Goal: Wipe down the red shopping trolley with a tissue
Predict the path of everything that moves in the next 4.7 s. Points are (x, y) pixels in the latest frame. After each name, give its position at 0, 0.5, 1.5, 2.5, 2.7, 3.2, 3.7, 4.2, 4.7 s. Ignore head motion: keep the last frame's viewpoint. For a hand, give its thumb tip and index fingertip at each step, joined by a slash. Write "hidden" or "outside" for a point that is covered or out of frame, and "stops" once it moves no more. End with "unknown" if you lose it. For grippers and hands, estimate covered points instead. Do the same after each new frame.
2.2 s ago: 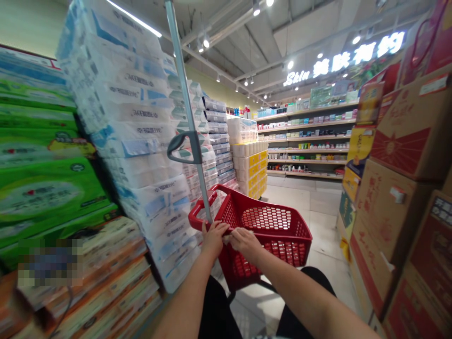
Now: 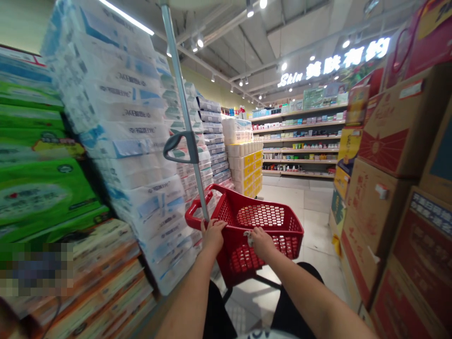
crumpled white tissue: (249, 237) (241, 236) (234, 231) (261, 231) (238, 232) (279, 232) (247, 236) (237, 231) (259, 233)
left hand: (218, 231)/(229, 224) (219, 232)/(229, 224) (222, 233)/(232, 225) (224, 232)/(232, 224) (224, 234)/(233, 224) (223, 234)/(233, 224) (227, 234)/(236, 224) (230, 235)/(238, 224) (225, 236)/(230, 222)
right hand: (254, 241)/(248, 237) (249, 241)/(243, 237) (240, 232)/(232, 227) (265, 233)/(259, 232) (245, 232)/(238, 229) (282, 232)/(277, 232) (254, 236)/(244, 227) (242, 233)/(236, 221) (263, 234)/(255, 227)

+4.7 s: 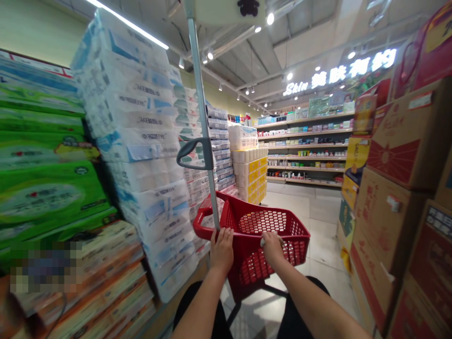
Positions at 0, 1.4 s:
crumpled white tissue: (263, 242) (241, 238)
right hand: (268, 243)/(259, 235) (249, 244)/(239, 233)

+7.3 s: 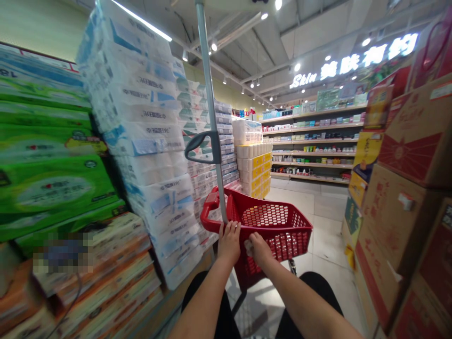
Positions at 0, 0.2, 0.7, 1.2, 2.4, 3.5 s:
crumpled white tissue: hidden (250, 239) (254, 232) (251, 229) (281, 235) (269, 239)
left hand: (236, 239)/(241, 224) (235, 239)/(240, 224) (235, 239)/(240, 225) (236, 238)/(241, 224) (229, 233)/(237, 219) (250, 248)/(244, 239)

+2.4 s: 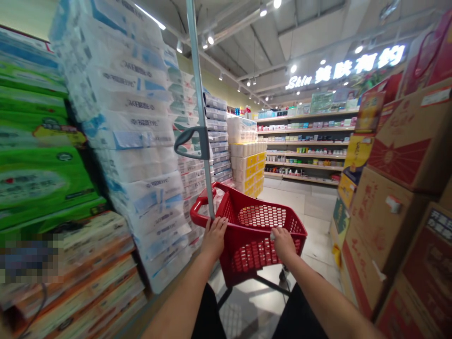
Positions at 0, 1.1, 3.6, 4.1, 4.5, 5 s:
red shopping trolley: (253, 232) (254, 225) (247, 241) (246, 245) (246, 244) (247, 239)
crumpled white tissue: (273, 236) (261, 240) (241, 281) (245, 285) (248, 288) (238, 272)
left hand: (219, 235)/(228, 220) (241, 250)/(235, 240) (221, 249)/(220, 243) (221, 250)/(219, 244) (222, 249)/(221, 244) (226, 249)/(221, 235)
right hand: (279, 238)/(271, 234) (264, 243)/(261, 243) (232, 278)/(234, 277) unknown

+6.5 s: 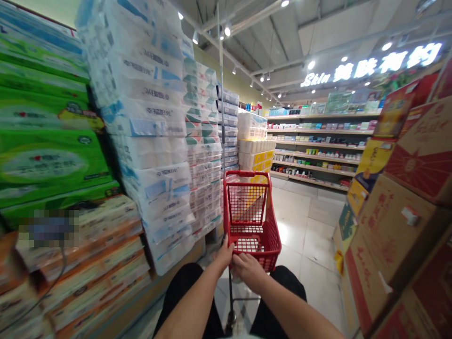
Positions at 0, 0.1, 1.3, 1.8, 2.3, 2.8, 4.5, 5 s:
crumpled white tissue: (235, 266) (236, 267) (235, 267) (233, 263) (243, 277) (240, 270) (250, 248) (247, 257)
right hand: (235, 270)/(234, 265) (236, 271)/(234, 268) (235, 273)/(235, 272) (235, 274)/(235, 273) (240, 275)/(239, 275) (243, 274)/(242, 275) (258, 250)/(248, 242) (254, 264)/(244, 258)

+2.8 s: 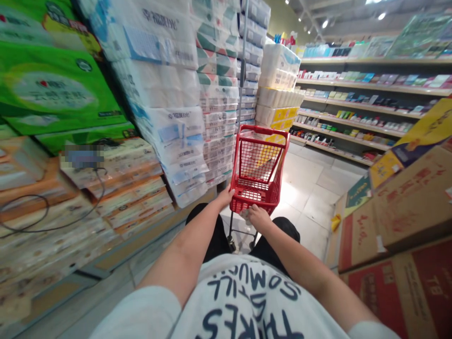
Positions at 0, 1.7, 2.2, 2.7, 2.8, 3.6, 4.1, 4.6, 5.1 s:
crumpled white tissue: (246, 215) (257, 200) (253, 206) (252, 209) (248, 211) (243, 209) (245, 208) (248, 209) (244, 202)
right hand: (248, 218)/(247, 219) (265, 203)/(256, 195) (259, 213)/(251, 207) (255, 214)/(250, 212) (252, 214)/(248, 213) (247, 214)/(244, 213) (249, 212)/(245, 210) (252, 213)/(251, 214) (250, 201)/(247, 196)

